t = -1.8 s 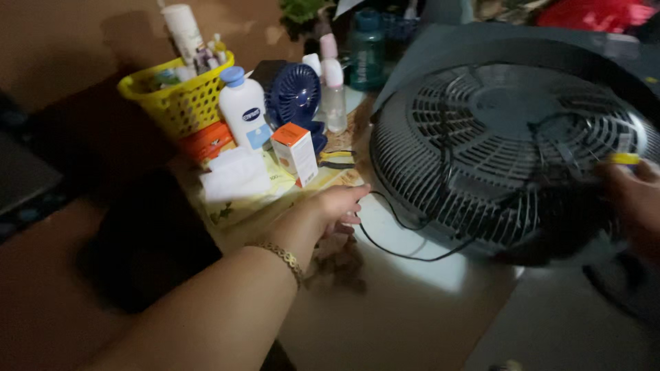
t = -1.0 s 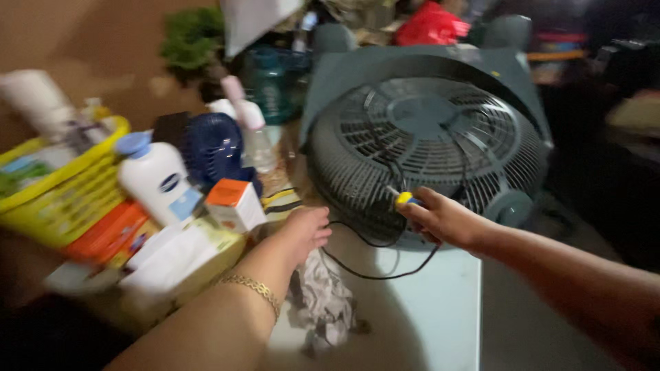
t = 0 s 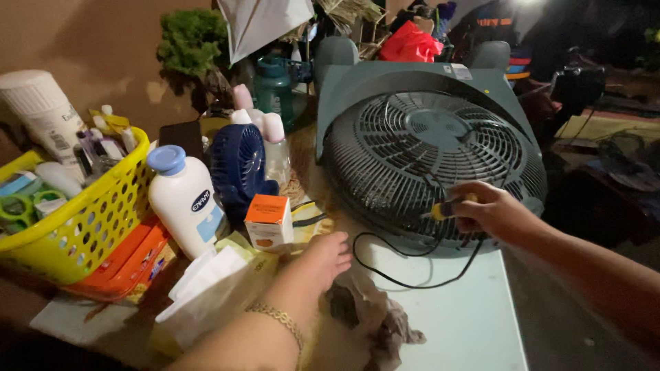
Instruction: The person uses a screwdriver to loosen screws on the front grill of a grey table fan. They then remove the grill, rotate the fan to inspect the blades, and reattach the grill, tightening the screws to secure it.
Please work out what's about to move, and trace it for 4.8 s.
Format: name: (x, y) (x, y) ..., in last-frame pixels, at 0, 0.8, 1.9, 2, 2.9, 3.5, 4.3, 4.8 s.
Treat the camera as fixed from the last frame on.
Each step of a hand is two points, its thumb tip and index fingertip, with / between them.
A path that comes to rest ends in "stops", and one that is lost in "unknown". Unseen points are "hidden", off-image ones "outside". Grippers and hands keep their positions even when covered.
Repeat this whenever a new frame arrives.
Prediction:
yellow and blue screwdriver: (445, 209) (348, 171) (343, 175) (345, 175) (347, 181) (346, 183) (343, 179) (341, 172)
left hand: (342, 236)/(343, 237) (365, 242)/(360, 238) (368, 232)/(358, 234) (371, 220)/(362, 226) (363, 208)/(345, 209) (354, 194)/(345, 187) (347, 184)/(348, 181) (352, 187)/(349, 181)
right hand: (452, 204)/(448, 193) (349, 177)/(344, 162) (349, 184)/(339, 174) (350, 184)/(339, 173) (348, 188)/(350, 182) (354, 182)/(337, 181) (351, 186)/(342, 182) (345, 186)/(347, 182)

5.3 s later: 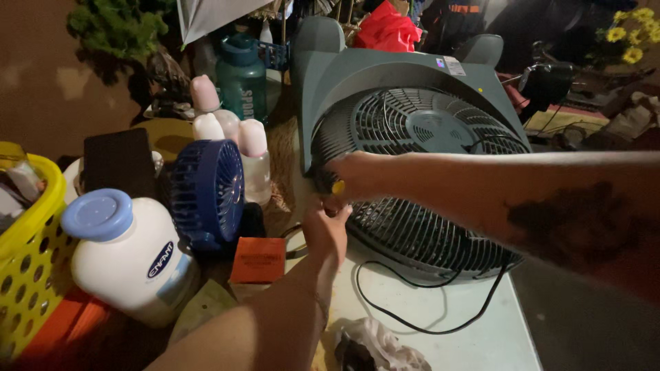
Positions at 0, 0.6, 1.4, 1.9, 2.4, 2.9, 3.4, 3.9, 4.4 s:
left hand: (348, 209)/(335, 204) (345, 209)/(337, 202) (332, 199)/(324, 190) (322, 184)/(327, 183) (347, 201)/(337, 187) (339, 201)/(332, 185) (340, 204)/(334, 195) (340, 206)/(334, 201) (332, 207)/(333, 198)
right hand: (334, 207)/(327, 189) (332, 212)/(326, 187) (326, 203)/(341, 187) (330, 200)/(327, 189) (342, 204)/(325, 196) (345, 202)/(323, 194) (343, 203)/(331, 192) (344, 205)/(333, 185) (337, 207)/(326, 193)

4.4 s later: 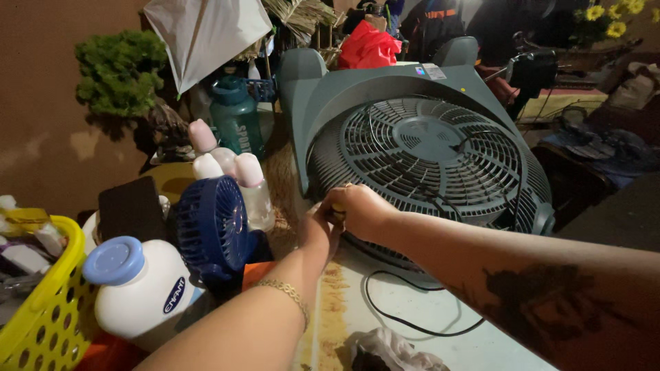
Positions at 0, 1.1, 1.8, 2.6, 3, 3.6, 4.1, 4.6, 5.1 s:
yellow and blue screwdriver: (337, 213) (336, 214) (338, 218) (425, 244) (465, 275) (525, 348) outside outside outside
left hand: (335, 219)/(335, 211) (344, 224)/(339, 212) (331, 220)/(336, 222) (328, 234)/(329, 237) (314, 233)/(315, 234) (308, 270)/(304, 267) (287, 365)/(289, 360) (284, 364)/(286, 357) (373, 351)/(366, 340)
right hand: (338, 219)/(326, 207) (336, 219)/(329, 211) (350, 213)/(327, 206) (446, 250)/(435, 252) (482, 287)/(470, 289) (538, 349)/(510, 347) outside outside outside

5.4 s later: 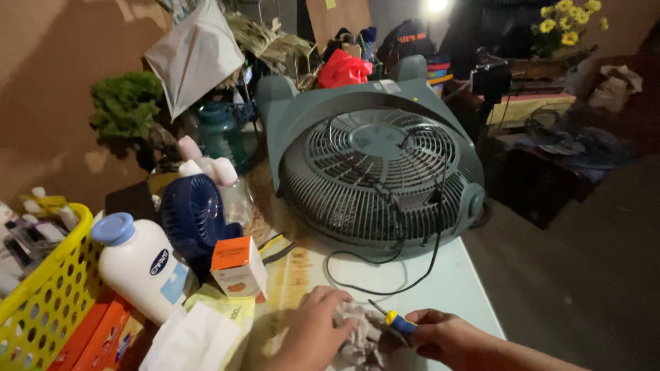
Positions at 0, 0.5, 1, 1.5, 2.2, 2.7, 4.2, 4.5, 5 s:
large grey table fan: (376, 160) (376, 160) (376, 160) (376, 160) (380, 169) (391, 157) (391, 95) (404, 80) (376, 80)
yellow and blue screwdriver: (398, 323) (391, 322) (374, 340) (374, 340) (374, 340) (374, 340) hidden hidden hidden
left hand: (352, 322)/(348, 298) (349, 311)/(345, 296) (371, 262)/(364, 252) (392, 225)/(389, 233) (384, 272)/(385, 274) (412, 233)/(418, 215) (424, 96)/(414, 116) (420, 56)/(414, 82) (367, 23)/(367, 47)
right hand: (412, 336)/(403, 325) (408, 341)/(405, 312) (446, 266)/(440, 265) (503, 202)/(487, 212) (483, 168)/(468, 191) (465, 158)/(442, 192) (481, 73)/(462, 93) (484, 87)/(478, 62) (469, 68)/(466, 42)

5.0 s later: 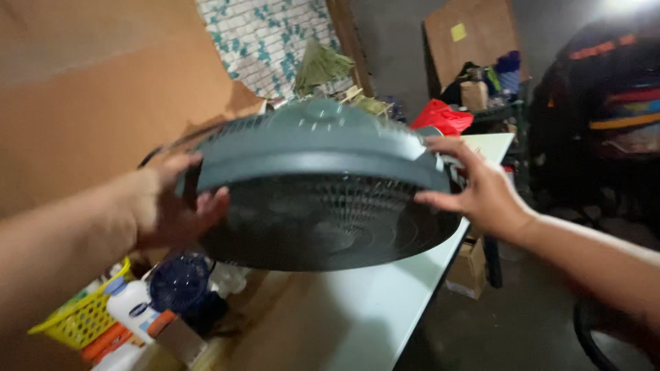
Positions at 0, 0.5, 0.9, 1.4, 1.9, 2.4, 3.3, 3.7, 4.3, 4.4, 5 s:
large grey table fan: (325, 185) (324, 170) (290, 158) (320, 133) (334, 138) (337, 138) (341, 134) (330, 135) (323, 144) (323, 146) (318, 147)
left hand: (198, 154)/(206, 178) (249, 199)/(247, 197) (259, 206)/(253, 199) (238, 208)/(227, 194) (238, 207)/(226, 183) (233, 179)/(245, 180) (212, 158)/(208, 158) (197, 124)/(202, 138) (187, 122)/(205, 136) (183, 124)/(206, 137) (204, 95)/(205, 102)
right hand: (421, 201)/(431, 150) (412, 118)/(418, 90) (404, 85)/(404, 66) (417, 21)/(413, 29) (408, 32)/(406, 37) (413, 22)/(414, 21) (420, 23)/(427, 34) (396, 27)/(407, 43) (395, 33)/(404, 41) (396, 32)/(403, 38) (397, 44)/(408, 48)

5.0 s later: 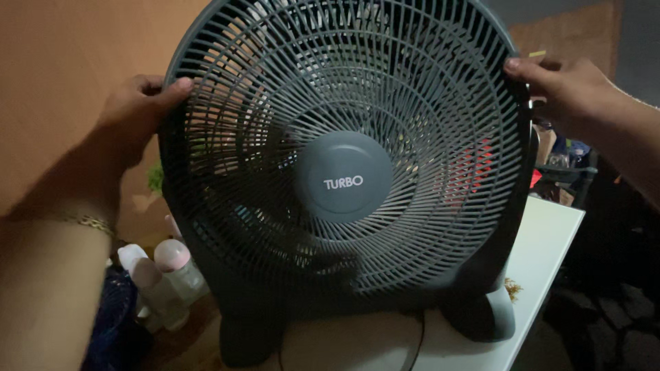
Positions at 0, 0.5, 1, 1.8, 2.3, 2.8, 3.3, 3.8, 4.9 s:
large grey table fan: (344, 175) (348, 177) (351, 179) (353, 183) (345, 193) (347, 194) (342, 194) (352, 198) (361, 178)
left hand: (187, 84)/(193, 92) (190, 85)/(195, 99) (184, 83)/(192, 89) (185, 159)/(185, 152) (187, 180)/(190, 195) (187, 179)/(191, 189) (177, 185)/(189, 188) (169, 177)/(186, 176) (255, 312)/(232, 257)
right hand: (513, 67)/(522, 73) (521, 63)/(520, 68) (516, 62)/(519, 72) (538, 96)/(531, 82) (519, 132)/(531, 122) (525, 125)/(535, 120) (519, 171)/(531, 172) (541, 162)/(542, 173) (529, 234)/(500, 253)

